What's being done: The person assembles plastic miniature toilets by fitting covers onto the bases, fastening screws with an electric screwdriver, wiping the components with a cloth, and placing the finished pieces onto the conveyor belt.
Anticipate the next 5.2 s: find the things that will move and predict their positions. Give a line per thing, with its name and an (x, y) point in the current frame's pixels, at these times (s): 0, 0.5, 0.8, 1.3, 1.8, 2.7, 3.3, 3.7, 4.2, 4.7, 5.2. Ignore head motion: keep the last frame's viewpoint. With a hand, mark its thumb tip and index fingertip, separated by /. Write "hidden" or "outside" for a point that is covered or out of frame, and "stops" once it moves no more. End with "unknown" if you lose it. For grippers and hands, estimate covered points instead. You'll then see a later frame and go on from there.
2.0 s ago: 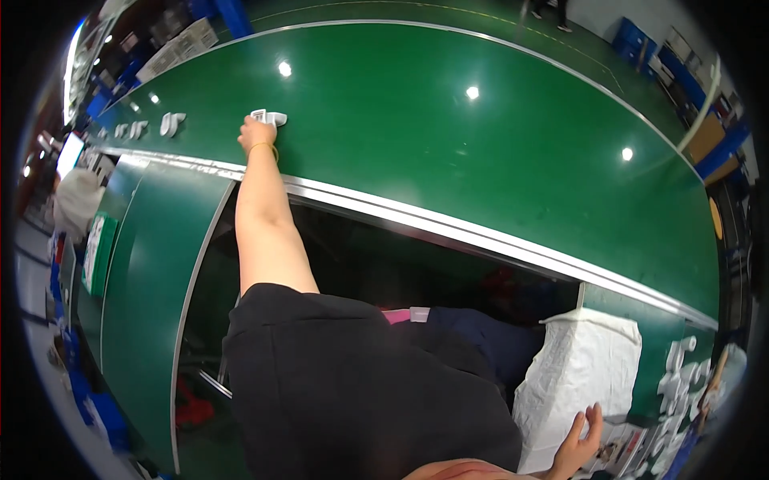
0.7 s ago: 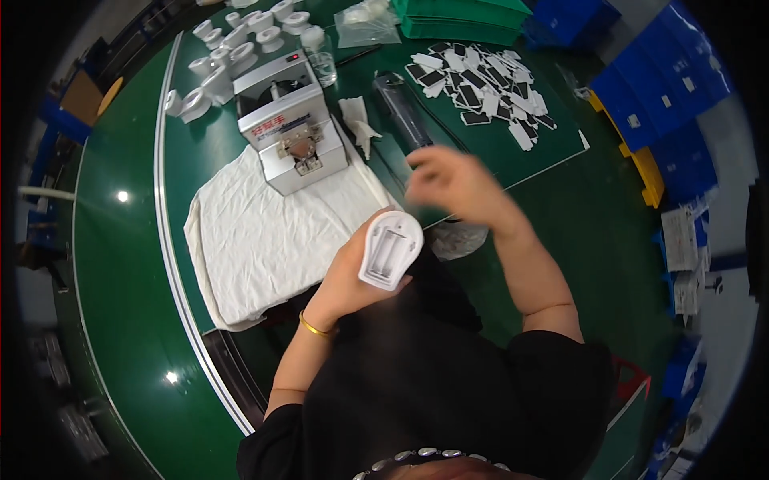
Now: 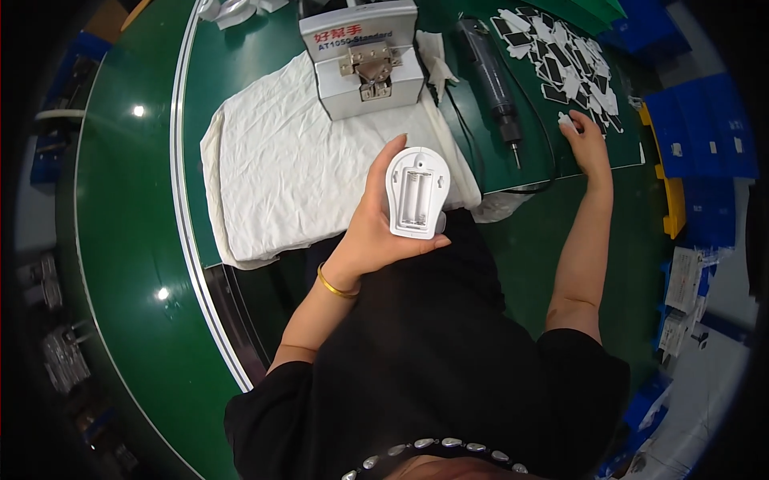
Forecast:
white miniature toilet: (417, 193) (416, 200) (411, 203) (416, 206) (415, 209) (400, 209) (407, 208) stops
white battery cover: (566, 121) (506, 137) (420, 212) (424, 221) (418, 217) (403, 216) (411, 216) (409, 213) stops
black electric screwdriver: (490, 78) (490, 78) (490, 78) (490, 78) (490, 78) outside (368, 3) (363, 17) (441, 149) (432, 154) (498, 67)
left hand: (447, 245)/(398, 136) (442, 252)/(403, 154) (441, 252)/(403, 155) (410, 220)/(391, 151) (432, 260)/(384, 152) (412, 239)/(405, 188) (415, 240)/(416, 197) stops
right hand: (563, 123)/(572, 111) (531, 139)/(529, 112) (433, 198)/(420, 171) (426, 197)/(427, 136) (421, 194)/(415, 134) outside (319, 1)/outside outside (380, 171)/(391, 61) (367, 173)/(377, 89) (435, 73)/(448, 13)

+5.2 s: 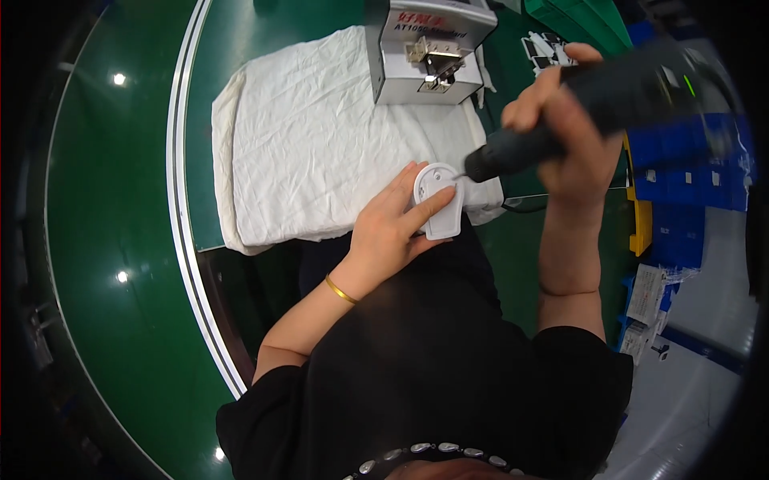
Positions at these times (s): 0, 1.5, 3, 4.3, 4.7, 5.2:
black electric screwdriver: (589, 108) (527, 120) stops
small white wiping cloth: (485, 79) (500, 111) (466, 248) (442, 266) (441, 267) (436, 258)
left hand: (434, 237)/(452, 194) (430, 235)/(418, 171) (425, 234)/(405, 164) (427, 228)/(412, 163) stops
right hand: (550, 99)/(556, 48) (501, 119)/(513, 118) (468, 242)/(458, 235) (453, 242)/(457, 236) (448, 237)/(453, 232) (449, 241)/(451, 230)

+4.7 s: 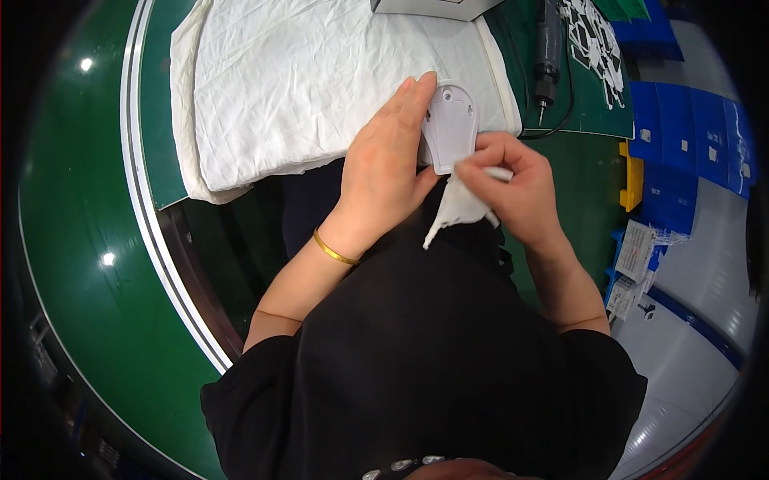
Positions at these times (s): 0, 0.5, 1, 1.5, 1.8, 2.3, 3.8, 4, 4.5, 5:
small white wiping cloth: (465, 200) (460, 190) (459, 194) (462, 198) (457, 195) (457, 198) (452, 197) (461, 211) (506, 158) (501, 59)
right hand: (464, 167)/(468, 161) (465, 171)/(467, 159) (467, 170)/(466, 161) (468, 173)/(468, 166) (465, 164)/(466, 156) (463, 174)/(466, 166) (456, 179)/(458, 174) (469, 198)/(467, 189) (514, 138)/(517, 132) (499, 62)/(502, 47)

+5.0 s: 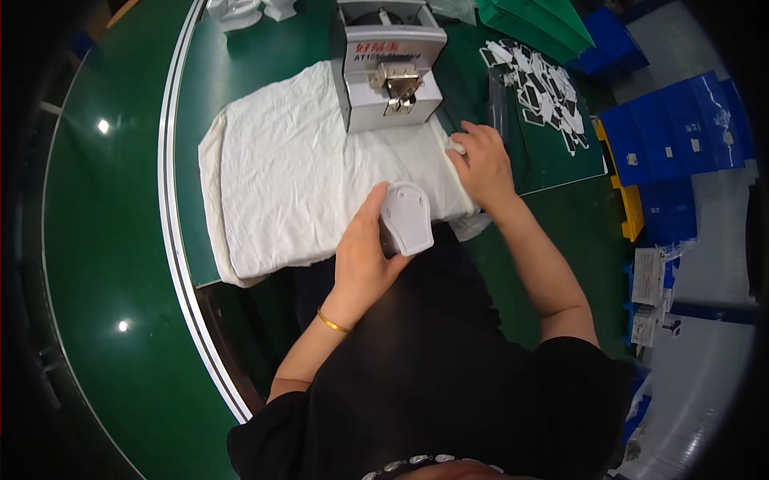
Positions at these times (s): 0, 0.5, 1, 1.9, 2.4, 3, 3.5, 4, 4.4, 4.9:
small white wiping cloth: (457, 146) (475, 73) outside (496, 16) (465, 43) (472, 41) (435, 262) (444, 256) (448, 255) (449, 245)
clear bottle with white cap: hidden outside (411, 5) (451, 68) (451, 68) (451, 68) (451, 68) hidden hidden hidden
right hand: (455, 149)/(456, 135) (475, 66)/(475, 54) outside (486, 16)/(483, 4) (487, 49)/(468, 36) (483, 52)/(470, 38) (440, 256)/(424, 249) (436, 255)/(428, 242) (433, 253)/(436, 245) (434, 246)/(437, 240)

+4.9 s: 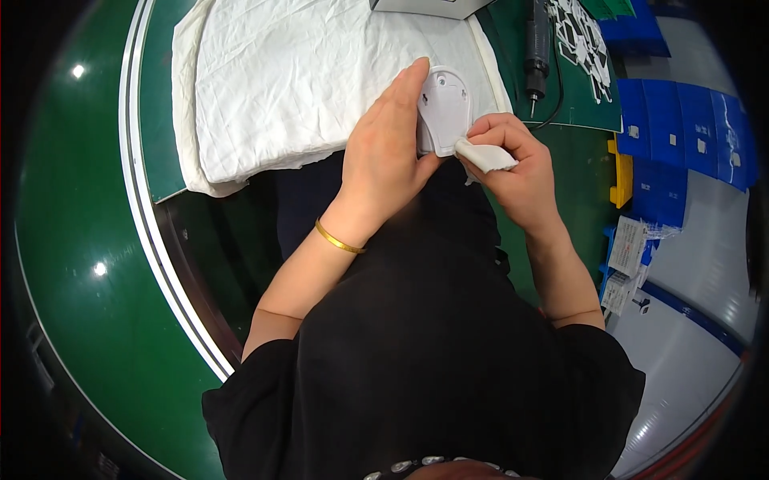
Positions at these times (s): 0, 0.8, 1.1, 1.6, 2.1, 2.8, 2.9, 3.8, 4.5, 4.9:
small white wiping cloth: (483, 157) (478, 140) (479, 149) (477, 143) (487, 139) (478, 113) (468, 80) (451, 69) (468, 81) (488, 119)
left hand: (431, 144)/(423, 61) (438, 142)/(418, 58) (441, 145)/(420, 58) (439, 144)/(418, 59) (437, 148)/(415, 60) (436, 149)/(401, 53) (437, 148)/(399, 51) (433, 150)/(391, 51) (432, 150)/(385, 50) (431, 153)/(384, 51)
right hand: (464, 156)/(470, 149) (456, 137)/(463, 131) (456, 150)/(463, 142) (458, 142)/(467, 136) (470, 139)/(474, 128) (472, 117)/(469, 97) (461, 87)/(456, 67) (438, 79)/(436, 67) (456, 91)/(447, 74) (472, 116)/(472, 91)

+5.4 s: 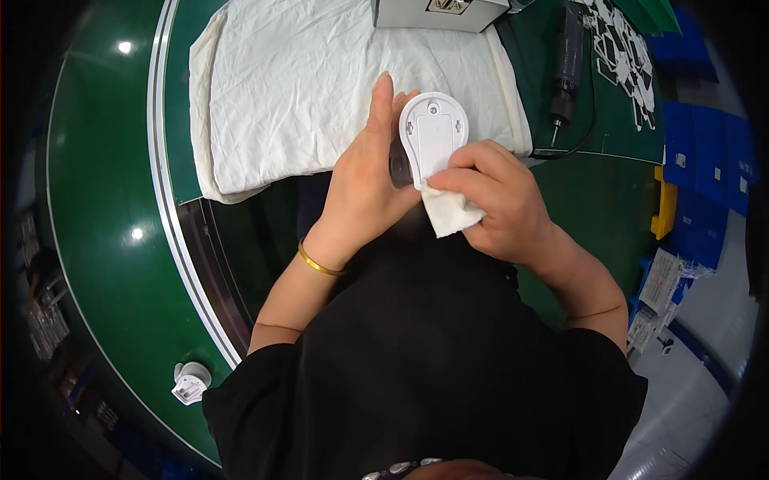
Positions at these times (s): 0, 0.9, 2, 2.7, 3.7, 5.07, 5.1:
white miniature toilet: (431, 139) (433, 143) (231, 50) (121, 68) stops
small white wiping cloth: (449, 209) (556, 35) (528, 38) stops
white miniature toilet: (191, 383) (191, 383) (191, 383) (191, 383) (691, 177) (575, 141) (569, 141)
left hand: (434, 172)/(383, 72) (445, 182)/(384, 70) (238, 88)/(217, 71) (140, 225)/(91, 226) (518, 207)/(528, 71) (489, 186)/(467, 60) (488, 186)/(468, 61)
right hand: (448, 202)/(440, 180) (556, 45)/(563, 16) (419, 139)/(407, 90) (476, 115)/(466, 94) (549, 162)/(516, 120) (507, 135)/(510, 88) (496, 138)/(497, 94)

